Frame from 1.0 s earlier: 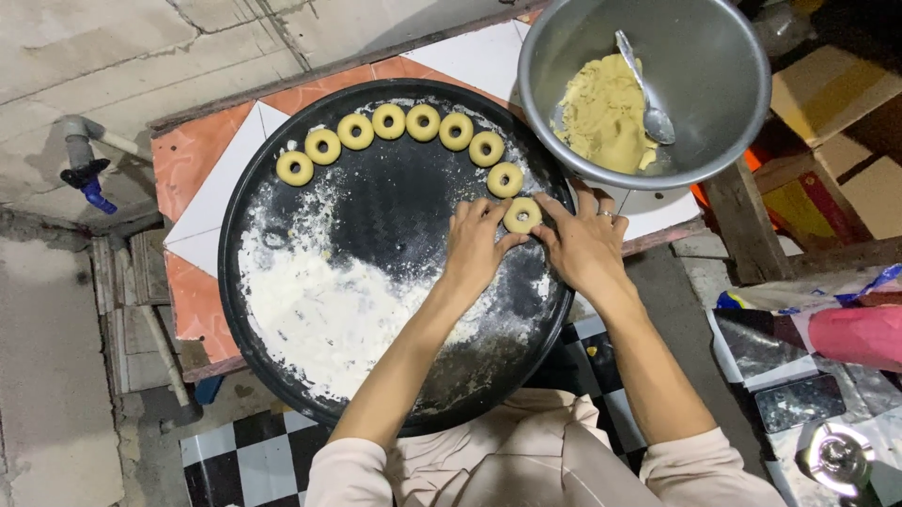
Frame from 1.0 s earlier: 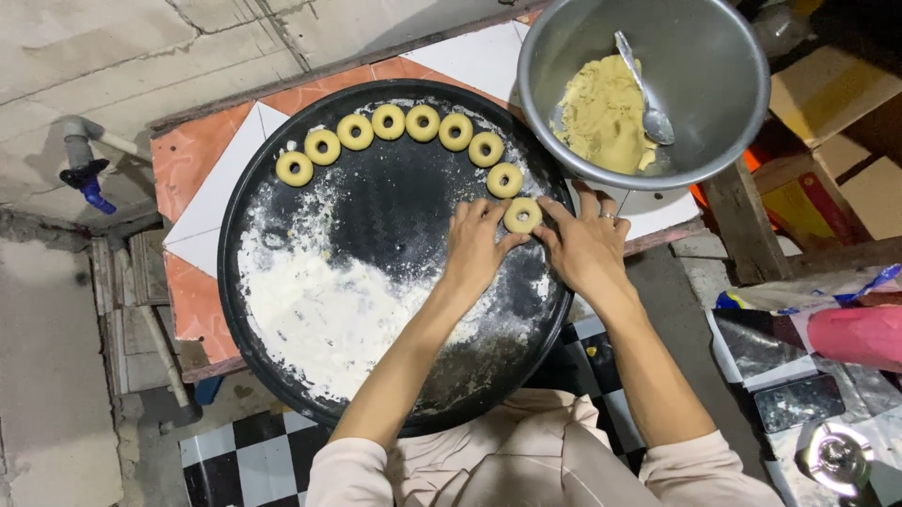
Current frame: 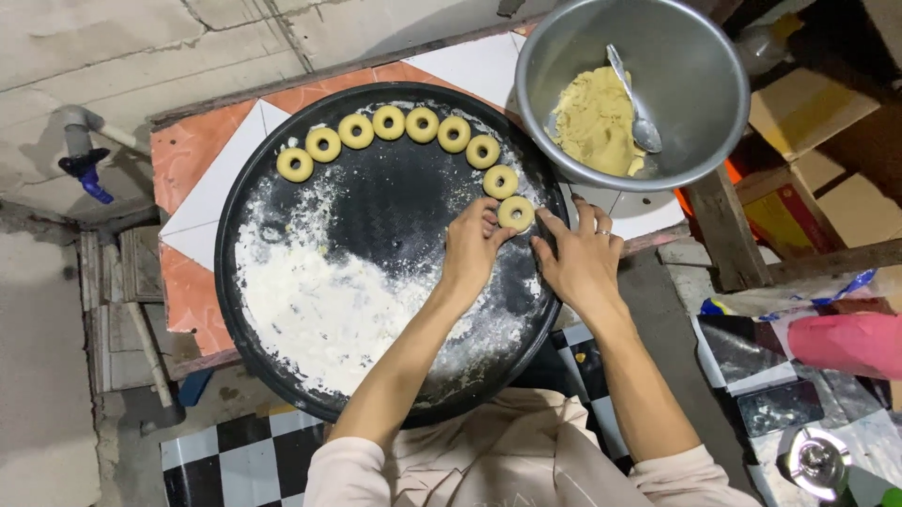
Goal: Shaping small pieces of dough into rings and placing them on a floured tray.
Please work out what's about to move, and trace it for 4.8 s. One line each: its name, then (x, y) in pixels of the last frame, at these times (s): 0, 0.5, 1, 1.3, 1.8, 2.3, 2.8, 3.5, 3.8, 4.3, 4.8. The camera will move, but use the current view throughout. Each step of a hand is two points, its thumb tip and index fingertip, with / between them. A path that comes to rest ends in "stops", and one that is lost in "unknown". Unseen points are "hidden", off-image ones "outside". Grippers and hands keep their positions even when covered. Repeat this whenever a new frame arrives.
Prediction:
large lump of yellow dough: (598, 121) (598, 121) (598, 121) (618, 141) (612, 124) (606, 125) (609, 93) (595, 106) (598, 103) (613, 99) (607, 103)
left hand: (517, 236)/(499, 213) (428, 321)/(437, 327) (520, 230)/(525, 218) (603, 153)/(597, 110) (603, 154)/(609, 63) (591, 143)/(589, 87) (639, 164)/(605, 139) (603, 152)/(592, 153) (598, 134)/(596, 131) (610, 122)/(612, 96) (604, 124)/(599, 98)
right hand: (537, 243)/(542, 219) (456, 330)/(450, 340) (624, 199)/(617, 165) (621, 131)/(640, 75) (610, 101)/(642, 64) (612, 111)/(612, 112) (629, 139)/(610, 112) (601, 143)/(606, 119) (601, 140)/(602, 108) (609, 138)/(606, 105) (590, 138)/(591, 130)

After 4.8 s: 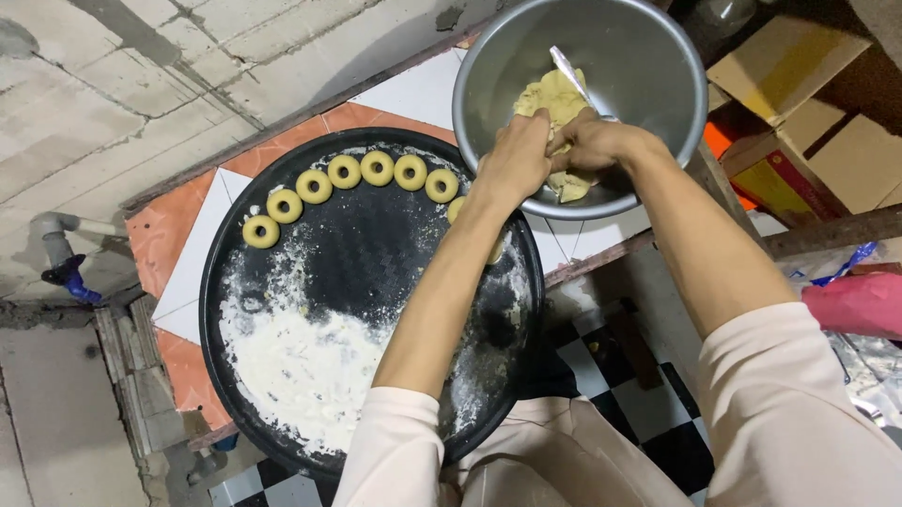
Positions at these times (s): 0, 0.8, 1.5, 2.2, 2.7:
large lump of yellow dough: (558, 132) (550, 100) (560, 147) stops
left hand: (554, 163)/(545, 134) (540, 154)/(535, 136) (552, 157)/(543, 131) (544, 142)/(541, 156) (554, 116)/(548, 93)
right hand: (547, 169)/(550, 156) (539, 167)/(541, 134) (547, 171)/(547, 156) (558, 151)/(562, 164) (567, 148)/(556, 149)

